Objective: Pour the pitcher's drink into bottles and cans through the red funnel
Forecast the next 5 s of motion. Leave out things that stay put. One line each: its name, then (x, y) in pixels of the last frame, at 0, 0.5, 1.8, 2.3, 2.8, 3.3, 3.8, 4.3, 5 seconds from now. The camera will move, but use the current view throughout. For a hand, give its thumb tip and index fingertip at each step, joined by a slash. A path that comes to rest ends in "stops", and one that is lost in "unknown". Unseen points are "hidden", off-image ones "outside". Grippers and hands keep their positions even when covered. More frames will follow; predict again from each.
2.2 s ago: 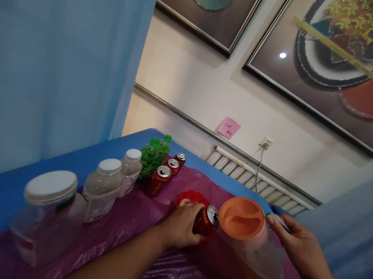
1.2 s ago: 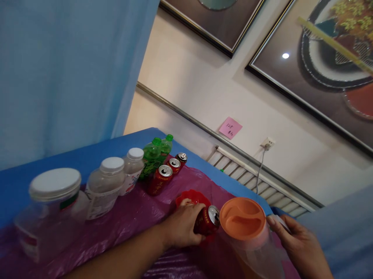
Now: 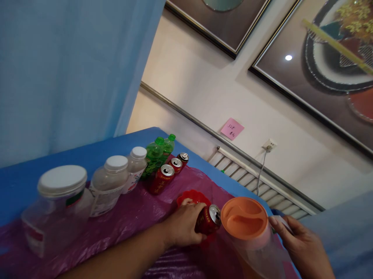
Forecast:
right hand: (269, 219)/(274, 233) (269, 219)/(276, 235) (269, 217)/(274, 230) (267, 216)/(276, 233) (268, 210)/(280, 228) (268, 212)/(280, 229) (268, 213)/(279, 231) (268, 214)/(281, 233) (270, 215)/(282, 234)

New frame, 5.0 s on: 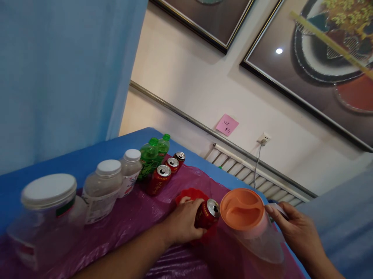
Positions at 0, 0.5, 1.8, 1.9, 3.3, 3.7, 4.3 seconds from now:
right hand: (266, 207)/(278, 224) (267, 209)/(277, 224) (266, 210)/(273, 224) (265, 209)/(273, 224) (266, 211)/(271, 224) (266, 211)/(270, 223) (265, 212)/(274, 227)

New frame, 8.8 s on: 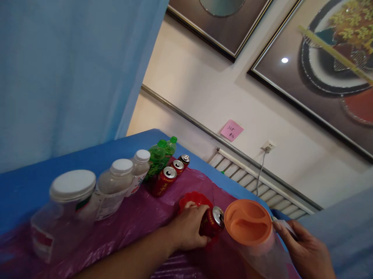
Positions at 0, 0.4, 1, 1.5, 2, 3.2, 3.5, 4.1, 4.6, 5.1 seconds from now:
clear pitcher with orange lid: (256, 243) (256, 243) (256, 243) (255, 243) (255, 243) (250, 235) (254, 237) (261, 241) stops
red drink can with yellow lettering: (213, 221) (213, 222) (213, 221) (213, 222) (213, 222) (210, 217) (208, 216) (206, 211) (206, 207) (205, 203)
left hand: (210, 243)/(212, 218) (209, 244)/(212, 218) (209, 244)/(212, 218) (209, 244)/(212, 218) (210, 244)/(213, 217) (206, 238)/(212, 209) (205, 234)/(209, 205) (203, 225)/(208, 201) (205, 220)/(207, 198) (207, 213)/(205, 192)
right hand: (273, 224)/(277, 235) (273, 225)/(278, 238) (274, 225)/(279, 239) (273, 225)/(277, 237) (273, 226)/(279, 239) (280, 228)/(274, 234) unknown

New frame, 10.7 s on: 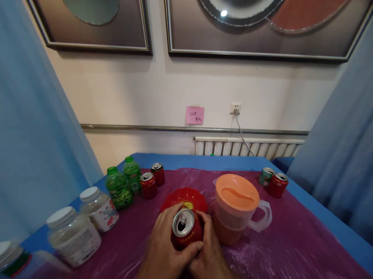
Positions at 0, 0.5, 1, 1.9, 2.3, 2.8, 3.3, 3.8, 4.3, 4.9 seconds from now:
clear pitcher with orange lid: (234, 209) (234, 209) (234, 209) (224, 203) (217, 197) (208, 196) (209, 198) (209, 201) stops
red drink can with yellow lettering: (186, 230) (194, 240) (181, 192) (181, 202) (183, 204) stops
left hand: (193, 241)/(180, 205) (183, 266)/(195, 214) (184, 200)/(177, 179) (183, 211)/(180, 191) (183, 217)/(182, 194) (184, 220)/(183, 197) stops
right hand: (182, 250)/(197, 215) (205, 276)/(183, 227) (268, 234)/(267, 227) (237, 178)/(250, 191) (219, 170)/(236, 178) (206, 170)/(225, 175) (208, 170)/(226, 177) (208, 174)/(226, 181) stops

